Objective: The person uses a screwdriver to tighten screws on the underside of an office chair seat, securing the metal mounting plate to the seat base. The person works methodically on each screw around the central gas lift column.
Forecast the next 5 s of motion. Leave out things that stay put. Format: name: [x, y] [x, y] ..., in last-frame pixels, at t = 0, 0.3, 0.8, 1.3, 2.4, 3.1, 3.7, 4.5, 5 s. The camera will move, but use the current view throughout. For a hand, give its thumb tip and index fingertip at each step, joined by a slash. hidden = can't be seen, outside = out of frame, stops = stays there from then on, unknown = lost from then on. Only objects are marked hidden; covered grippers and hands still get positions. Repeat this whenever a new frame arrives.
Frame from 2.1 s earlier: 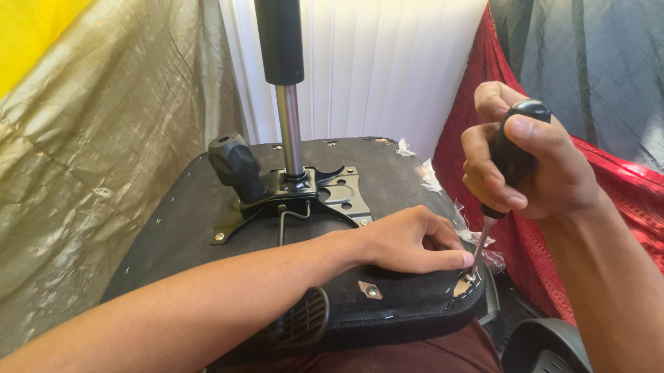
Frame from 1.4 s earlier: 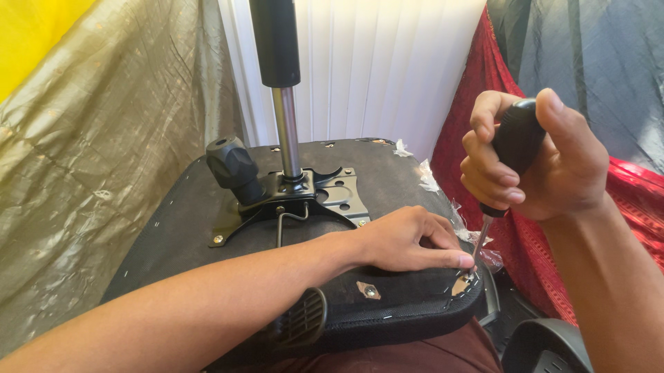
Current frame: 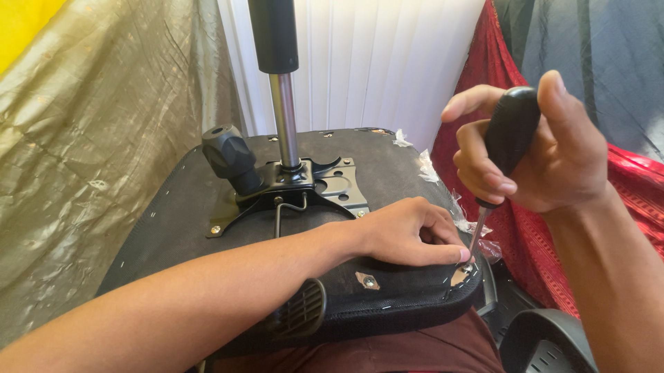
black-handled screwdriver: [501, 163] [498, 171] [501, 170] [494, 171] [497, 170] [495, 175] [500, 178] [511, 171] [500, 170]
left hand: [461, 259]/[462, 259] [461, 259]/[461, 258] [461, 260]/[462, 259] [463, 262]/[461, 261] [455, 266]/[462, 261] [454, 269]/[464, 263] [424, 222]/[433, 217] [421, 217]/[408, 198] [419, 215]/[405, 198]
right hand: [555, 88]/[465, 123] [539, 115]/[484, 133] [558, 99]/[490, 149] [544, 97]/[471, 142] [548, 96]/[475, 141] [534, 123]/[479, 133] [552, 127]/[489, 149] [532, 124]/[505, 134] [553, 94]/[479, 154]

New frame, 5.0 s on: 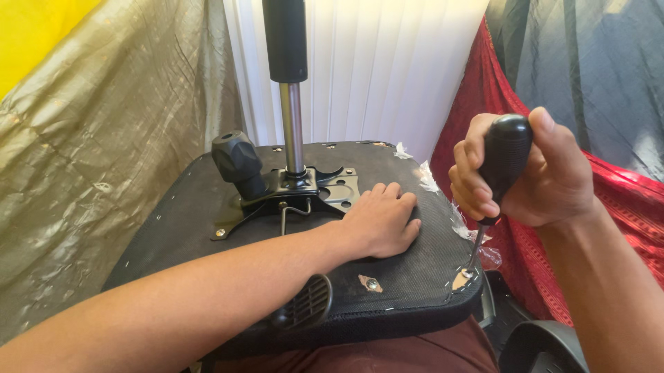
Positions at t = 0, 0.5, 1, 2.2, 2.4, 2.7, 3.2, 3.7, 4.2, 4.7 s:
black-handled screwdriver: [498, 181] [501, 173] [480, 183] [479, 187] [481, 184] [478, 183] [488, 178] [508, 182] [498, 182] [505, 181]
left hand: [419, 224]/[406, 207] [419, 227]/[407, 207] [449, 259]/[454, 254] [453, 278]/[458, 272] [455, 280]/[465, 272] [457, 280]/[462, 272] [458, 279]/[460, 273] [454, 277]/[462, 269] stops
right hand: [546, 110]/[478, 165] [566, 99]/[474, 147] [534, 116]/[471, 165] [513, 148]/[464, 166] [516, 149]/[465, 161] [515, 144]/[461, 157] [515, 137]/[476, 153] [559, 148]/[501, 177] [571, 111]/[470, 179] [522, 146]/[494, 157]

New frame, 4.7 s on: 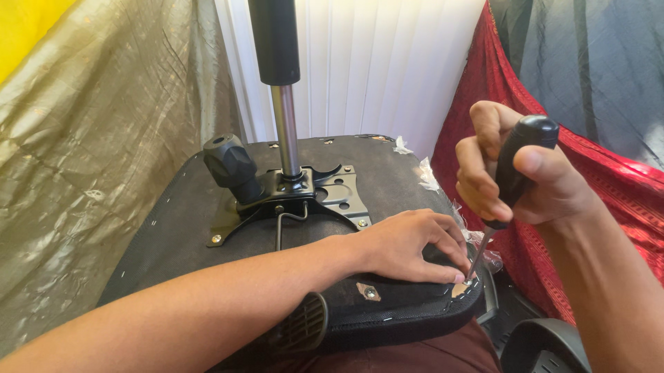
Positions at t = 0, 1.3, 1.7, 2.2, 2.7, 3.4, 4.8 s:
black-handled screwdriver: [511, 183] [490, 176] [507, 176] [511, 177] [513, 177] [526, 175] [476, 180]
left hand: [455, 282]/[466, 274] [472, 271]/[465, 268] [470, 275]/[465, 268] [474, 273]/[470, 267] [472, 275]/[468, 269] [467, 274]/[468, 269] [480, 247]/[484, 250]
right hand: [530, 148]/[500, 158] [537, 121]/[467, 168] [587, 95]/[501, 168] [576, 91]/[518, 175] [576, 93]/[519, 175] [571, 97]/[554, 160] [478, 110]/[458, 153]

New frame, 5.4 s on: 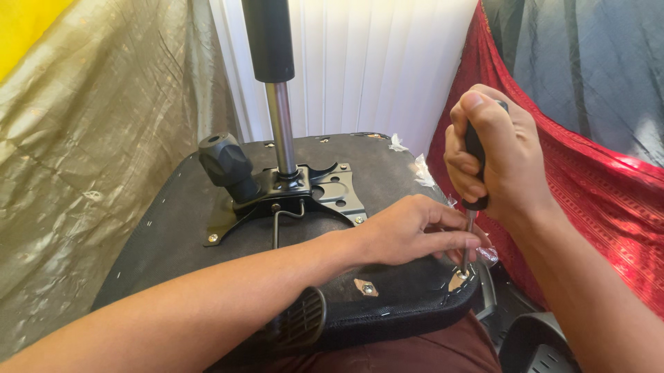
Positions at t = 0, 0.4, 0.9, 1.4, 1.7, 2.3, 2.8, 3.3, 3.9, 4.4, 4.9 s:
black-handled screwdriver: [478, 170] [479, 165] [439, 162] [399, 201] [399, 196] [405, 174] [412, 159] [409, 145] [428, 178] [466, 218] [487, 213]
black office chair seat with gas lift column: [296, 226] [296, 226] [296, 226] [296, 226] [301, 225] [318, 227] [318, 224] [304, 219] [295, 210] [305, 219] [312, 220]
left hand: [472, 242]/[479, 252] [470, 243]/[481, 245] [450, 230]/[446, 239] [320, 203]/[331, 203] [259, 207]/[253, 183] [255, 230]/[227, 205] [257, 256]/[234, 215] [221, 236]/[218, 201] [180, 186]/[184, 164] [175, 165]/[187, 184] [158, 183]/[186, 193]
right hand: [473, 98]/[465, 132] [465, 94]/[465, 129] [402, 127]/[413, 149] [359, 199]/[378, 194] [361, 193]/[386, 187] [377, 178]/[392, 163] [375, 157]/[385, 155] [378, 151]/[388, 143] [385, 173]/[409, 170] [420, 213]/[466, 209] [440, 217]/[472, 224]

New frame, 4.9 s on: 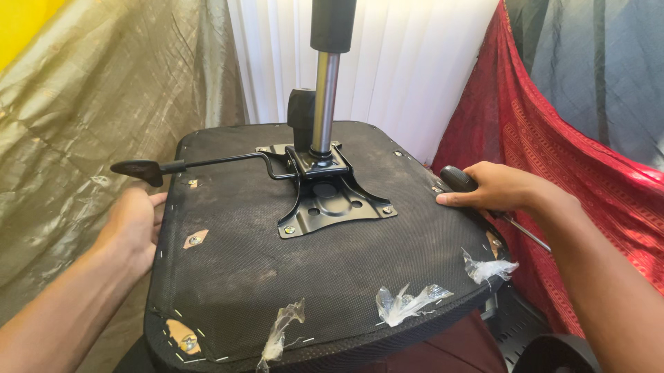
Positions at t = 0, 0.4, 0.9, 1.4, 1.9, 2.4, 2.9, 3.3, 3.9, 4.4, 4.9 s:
black-handled screwdriver: [481, 198] [455, 185] [417, 145] [350, 134] [353, 140] [356, 135] [379, 123] [414, 122] [426, 130] [434, 97] [398, 124]
black office chair seat with gas lift column: [324, 209] [303, 212] [305, 218] [307, 212] [306, 209] [319, 209] [346, 200] [359, 200] [357, 202] [357, 190] [357, 204]
left hand: [148, 178]/[178, 189] [275, 123]/[245, 106] [312, 101]/[306, 137] [327, 111]/[321, 137] [323, 108]/[315, 131] [334, 110]/[328, 135] [363, 105]/[356, 131] [384, 104]/[379, 123] [390, 105]/[384, 122] [389, 102]/[375, 121] [384, 107]/[388, 118]
right hand: [439, 203]/[466, 209] [420, 198]/[448, 202] [392, 160]/[421, 162] [330, 142]/[345, 144] [335, 143]/[347, 148] [343, 139]/[355, 140] [369, 129]/[379, 129] [394, 130]/[407, 133] [404, 134]/[420, 135] [397, 90]/[418, 107] [393, 75]/[389, 101]

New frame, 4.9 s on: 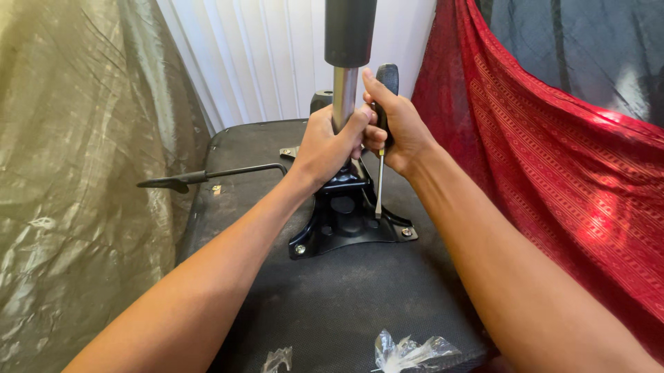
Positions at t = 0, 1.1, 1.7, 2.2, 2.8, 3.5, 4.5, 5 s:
black-handled screwdriver: [384, 124] [347, 122] [328, 138] [311, 143] [310, 141] [343, 144] [366, 143] [360, 144]
left hand: [367, 109]/[372, 119] [327, 169]/[332, 185] [305, 213]/[318, 209] [298, 229]/[301, 233] [300, 227]/[300, 228] [330, 227]/[328, 227] [348, 223]/[347, 226] [345, 228]/[352, 225]
right hand: [375, 71]/[372, 99] [382, 61]/[340, 88] [322, 79]/[312, 107] [358, 59]/[290, 112] [363, 54]/[294, 108] [398, 62]/[325, 112] [409, 60]/[346, 102] [395, 50]/[345, 120]

